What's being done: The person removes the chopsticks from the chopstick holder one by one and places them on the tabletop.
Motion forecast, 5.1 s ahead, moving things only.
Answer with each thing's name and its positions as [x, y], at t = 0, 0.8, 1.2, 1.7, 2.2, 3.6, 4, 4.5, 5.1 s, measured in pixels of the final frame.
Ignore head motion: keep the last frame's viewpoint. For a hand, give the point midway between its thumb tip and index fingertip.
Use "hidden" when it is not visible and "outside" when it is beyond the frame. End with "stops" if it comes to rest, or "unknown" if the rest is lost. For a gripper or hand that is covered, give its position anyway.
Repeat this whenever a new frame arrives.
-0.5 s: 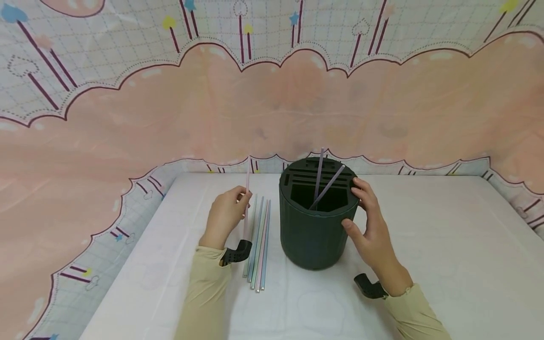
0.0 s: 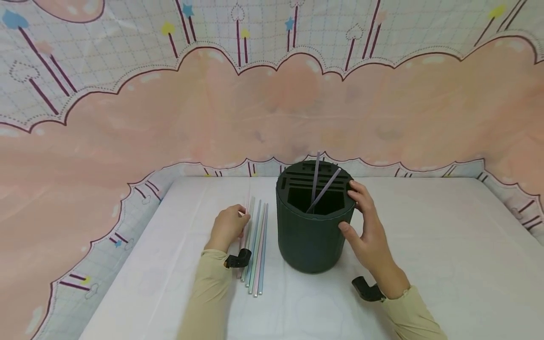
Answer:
purple chopstick: [314, 192] [314, 192] [314, 192] [314, 192] [322, 201] [214, 186] [226, 183] [231, 204] [224, 235]
left hand: [243, 215] [251, 212] [263, 188] [299, 192] [319, 204] [215, 178] [226, 177] [231, 188] [226, 209]

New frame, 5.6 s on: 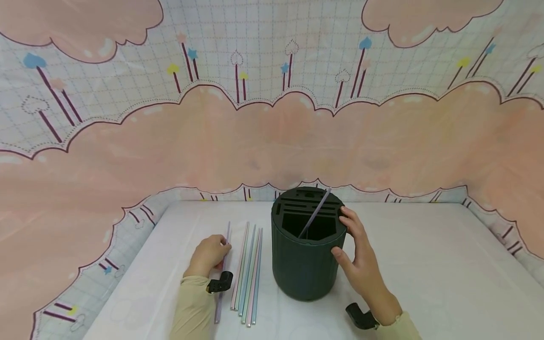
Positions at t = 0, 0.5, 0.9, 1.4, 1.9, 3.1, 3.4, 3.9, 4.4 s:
purple chopstick: [311, 219] [311, 219] [311, 219] [311, 219] [311, 219] [251, 220] [197, 215] [208, 226] [214, 259]
left hand: [223, 246] [226, 251] [236, 240] [267, 220] [312, 231] [249, 217] [192, 206] [206, 209] [216, 231]

